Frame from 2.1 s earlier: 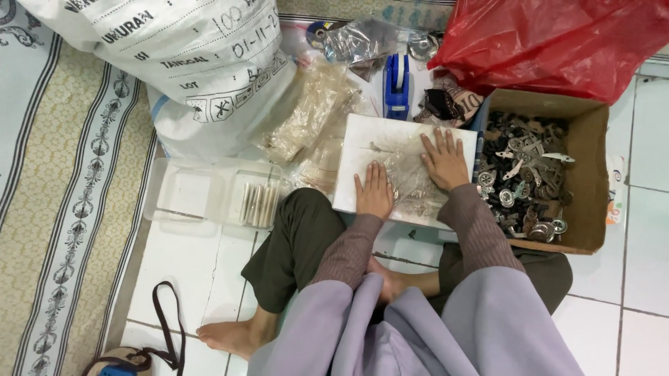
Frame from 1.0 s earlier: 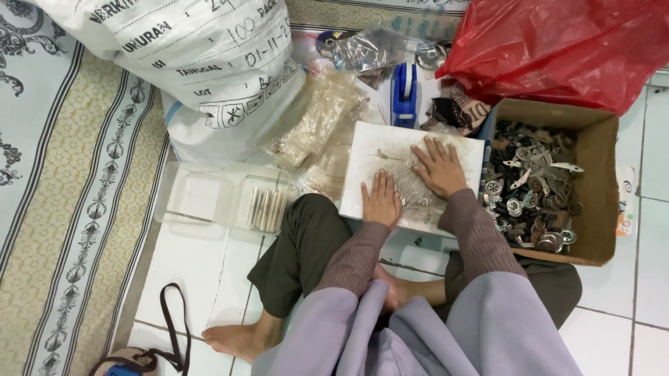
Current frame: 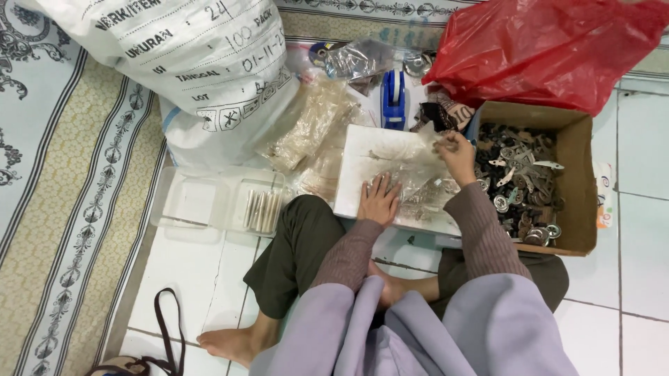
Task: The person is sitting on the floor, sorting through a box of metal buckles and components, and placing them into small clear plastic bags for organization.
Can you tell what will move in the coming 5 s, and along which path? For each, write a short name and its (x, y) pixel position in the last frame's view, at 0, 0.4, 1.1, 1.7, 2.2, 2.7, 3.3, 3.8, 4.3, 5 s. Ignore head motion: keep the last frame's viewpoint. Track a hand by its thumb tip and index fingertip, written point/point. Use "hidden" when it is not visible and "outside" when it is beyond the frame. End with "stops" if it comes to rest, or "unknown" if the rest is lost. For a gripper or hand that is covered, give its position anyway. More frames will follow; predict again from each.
small clear plastic bag of metal buckles: (418, 186) (410, 186) stops
left hand: (399, 197)/(401, 183) (419, 205)/(407, 191) (398, 160)/(399, 154) (386, 162)/(392, 164) (388, 162)/(391, 159) (389, 165)/(396, 165) (393, 168)/(396, 158) (392, 172)/(395, 172) (392, 171)/(395, 165) (394, 175)/(395, 165)
right hand: (434, 147)/(441, 139) (413, 160)/(415, 152) (428, 164)/(422, 158) (438, 166)/(431, 171) (437, 169)/(431, 163) (439, 167)/(433, 168) (433, 173)/(434, 166) (433, 182)/(427, 174) (431, 172)/(427, 170) (425, 175)/(425, 159)

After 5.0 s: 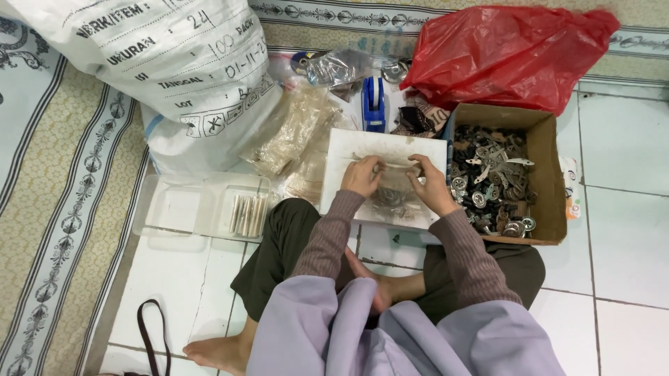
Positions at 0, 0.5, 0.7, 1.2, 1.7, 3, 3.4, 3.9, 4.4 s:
left hand: (380, 174)/(381, 165) (375, 175)/(379, 174) (381, 182)/(380, 178) (382, 176)/(381, 169) (388, 186)/(385, 179) (390, 169)/(391, 170) (388, 175)/(393, 177) (383, 175)/(386, 180) (384, 176)/(394, 168)
right hand: (410, 173)/(409, 158) (410, 178)/(405, 177) (406, 185)/(403, 180) (406, 179)/(404, 175) (398, 186)/(397, 179) (415, 183)/(411, 170) (411, 172)/(402, 166) (402, 179)/(394, 175) (413, 182)/(404, 178)

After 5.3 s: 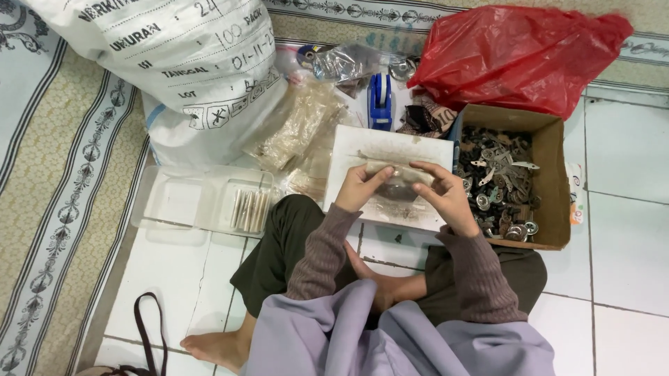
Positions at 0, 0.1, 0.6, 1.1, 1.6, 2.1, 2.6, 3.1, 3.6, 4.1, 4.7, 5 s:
small clear plastic bag of metal buckles: (397, 183) (394, 181) (384, 180) (354, 175) (351, 181) (348, 178) (348, 176) (348, 177) (350, 180) (350, 177) (354, 182) (382, 184)
strip of clear tape: hidden hidden hidden hidden hidden hidden (383, 129) (383, 134) (383, 137) (396, 131) (391, 197) (393, 186)
left hand: (391, 174)/(394, 169) (388, 172)/(390, 168) (384, 178)/(381, 168) (353, 162)/(346, 165) (347, 175)/(346, 173) (346, 173)/(344, 172) (347, 171)/(344, 169) (347, 172)/(345, 170) (347, 174)/(346, 174) (349, 171)/(347, 170) (353, 173)/(346, 173) (383, 175)/(381, 176)
right hand: (413, 185)/(413, 164) (412, 186)/(411, 166) (397, 180)/(396, 165) (392, 132)/(397, 129) (385, 120)/(388, 123) (387, 119)/(391, 122) (390, 129)/(392, 126) (382, 135)/(409, 122) (387, 137)/(411, 119) (398, 130)/(403, 121) (394, 202)/(394, 194) (396, 188)/(403, 176)

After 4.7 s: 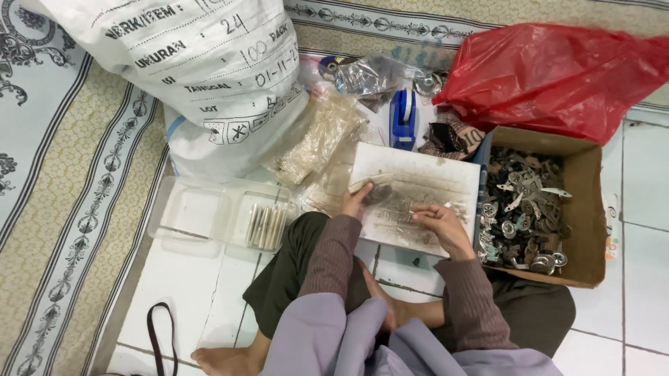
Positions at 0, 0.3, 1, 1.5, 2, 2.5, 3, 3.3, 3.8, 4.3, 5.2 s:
small clear plastic bag of metal buckles: (373, 192) (405, 198) (420, 210) (424, 210) (428, 212) (429, 212) (433, 213) (429, 213) (433, 220) (432, 219) (424, 220)
left hand: (374, 183)/(366, 182) (407, 190)/(404, 190) (420, 210)/(425, 210) (420, 212)/(426, 214) (426, 210)/(433, 210) (426, 214)/(433, 203) (429, 217)/(434, 202) (422, 218)/(427, 202) (421, 219)/(430, 209) (421, 218)/(429, 211) (427, 226)/(415, 210)
right hand: (415, 216)/(415, 208) (421, 205)/(428, 192) (427, 223)/(442, 207) (430, 218)/(446, 203) (433, 222)/(447, 205) (435, 221)/(446, 204) (436, 215)/(457, 209) (432, 211)/(454, 216) (420, 228)/(453, 188) (430, 224)/(446, 190) (436, 213)/(434, 213)

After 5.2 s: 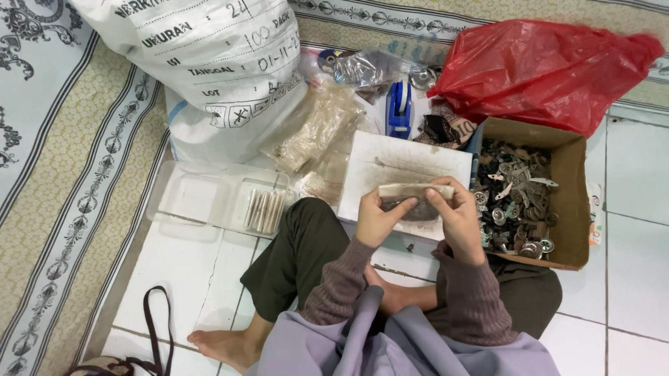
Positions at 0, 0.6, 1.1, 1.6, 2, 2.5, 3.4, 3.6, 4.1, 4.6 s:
small clear plastic bag of metal buckles: (415, 198) (365, 200) (269, 207) (226, 197) (245, 200) (244, 196) (243, 195) (245, 195) (247, 195) (233, 194)
left hand: (417, 205)/(407, 190) (359, 203)/(358, 196) (269, 218)/(265, 206) (226, 212)/(223, 204) (256, 208)/(249, 200) (244, 195)/(248, 194) (252, 201)/(245, 191) (251, 202)/(247, 197) (250, 200)/(246, 191) (231, 200)/(228, 188)
right hand: (427, 191)/(425, 191) (372, 202)/(370, 190) (285, 198)/(275, 195) (254, 196)/(252, 184) (263, 205)/(257, 190) (267, 203)/(251, 194) (270, 184)/(258, 176) (273, 186)/(258, 179) (274, 189)/(258, 184) (271, 184)/(255, 175)

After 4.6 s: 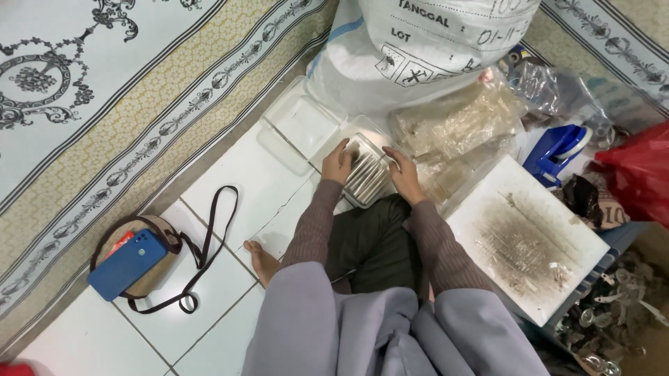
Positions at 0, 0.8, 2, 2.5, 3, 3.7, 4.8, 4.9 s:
small clear plastic bag of metal buckles: (354, 151) (353, 153) (354, 159) (356, 160) (357, 157) (353, 174) stops
brown and black patterned cloth: (594, 203) (594, 203) (594, 203) (594, 203) (594, 203) (594, 203) (602, 208) (614, 209)
left hand: (346, 154)/(347, 141) (342, 156)/(337, 147) (350, 150)/(347, 151) (351, 156)/(352, 158) (354, 158)/(352, 147) (472, 200)/(465, 178) (578, 234)/(577, 220) (579, 236)/(581, 218)
right hand: (393, 162)/(383, 145) (386, 167)/(385, 155) (385, 163)/(379, 155) (385, 163)/(377, 154) (379, 169)/(379, 152) (486, 194)/(496, 177) (606, 225)/(607, 224) (615, 231)/(618, 226)

